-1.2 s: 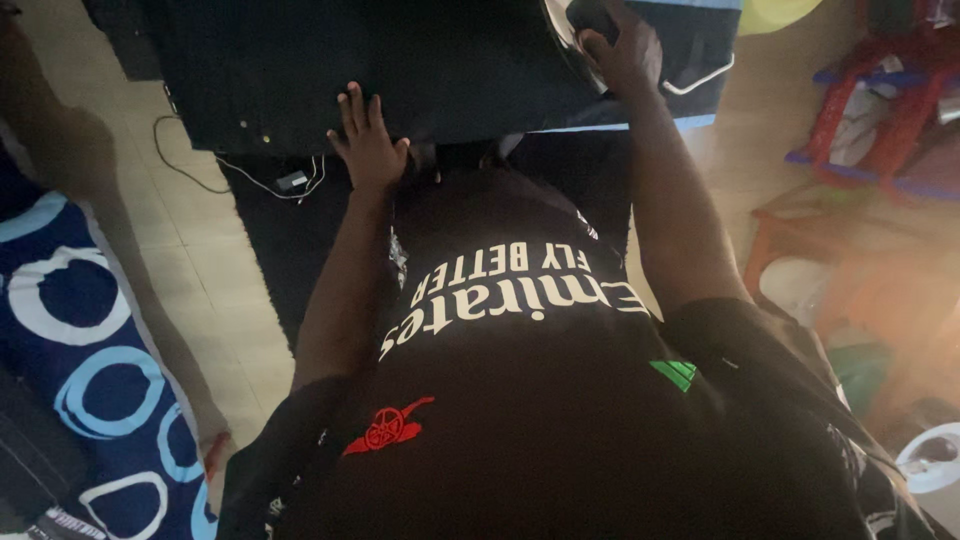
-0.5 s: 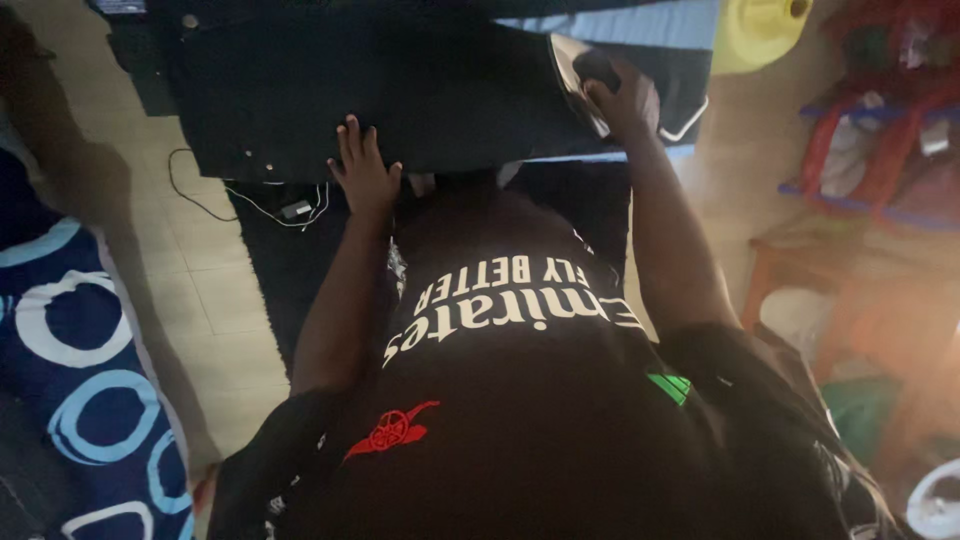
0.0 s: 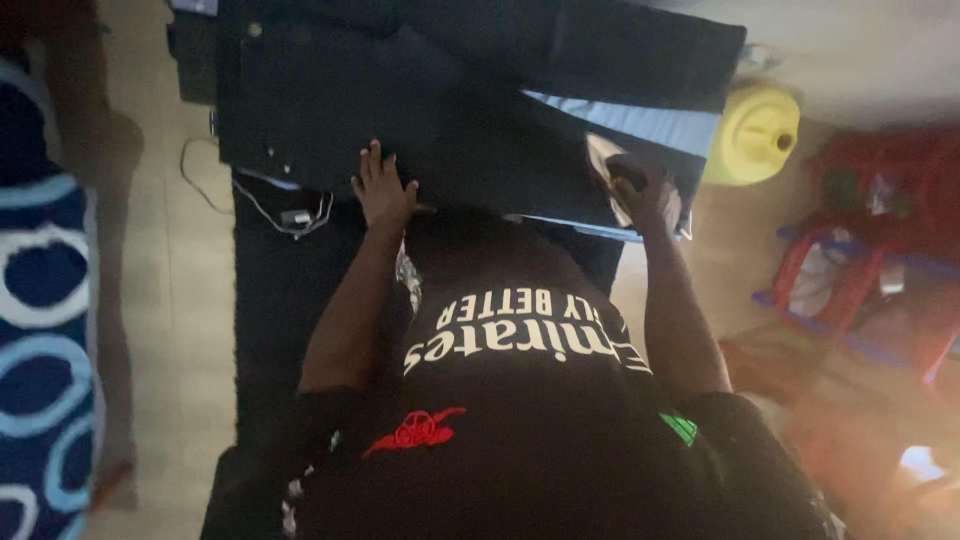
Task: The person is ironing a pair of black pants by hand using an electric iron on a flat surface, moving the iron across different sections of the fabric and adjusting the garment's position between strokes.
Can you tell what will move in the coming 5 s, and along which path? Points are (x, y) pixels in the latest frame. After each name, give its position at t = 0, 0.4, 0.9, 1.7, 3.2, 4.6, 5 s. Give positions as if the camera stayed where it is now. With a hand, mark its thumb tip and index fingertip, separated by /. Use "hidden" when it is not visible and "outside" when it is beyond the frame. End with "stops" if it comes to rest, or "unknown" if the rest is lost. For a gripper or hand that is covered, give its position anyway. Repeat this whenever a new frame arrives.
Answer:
electric iron with white cord: (618, 175) (615, 178) (539, 179) (529, 144) (501, 152) (603, 155) (605, 170)
left hand: (414, 182)/(390, 154) (374, 177)/(366, 175) (364, 173)/(353, 179) (393, 182)/(398, 195) (394, 187)/(398, 190) stops
right hand: (616, 177)/(638, 160) (604, 181)/(626, 168) (540, 189)/(545, 160) (529, 155)/(528, 135) (506, 162)/(517, 133) (603, 162)/(617, 154) (607, 174)/(621, 158)

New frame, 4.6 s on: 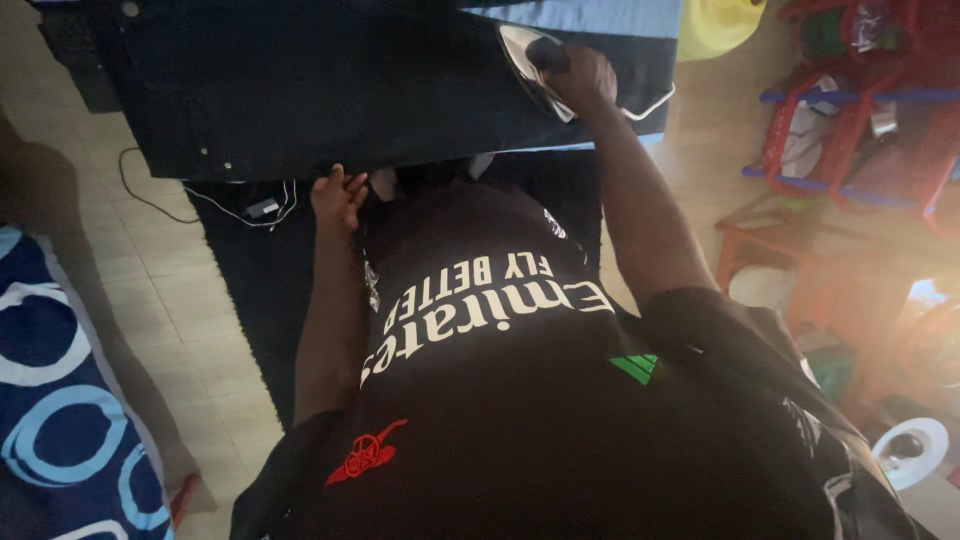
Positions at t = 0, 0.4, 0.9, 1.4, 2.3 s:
electric iron with white cord: (543, 66) (547, 83) (545, 88) (517, 60) (494, 82)
right hand: (545, 74)/(558, 60) (550, 88)/(562, 65) (547, 97)/(559, 74) (520, 74)/(525, 47) (497, 94)/(503, 64)

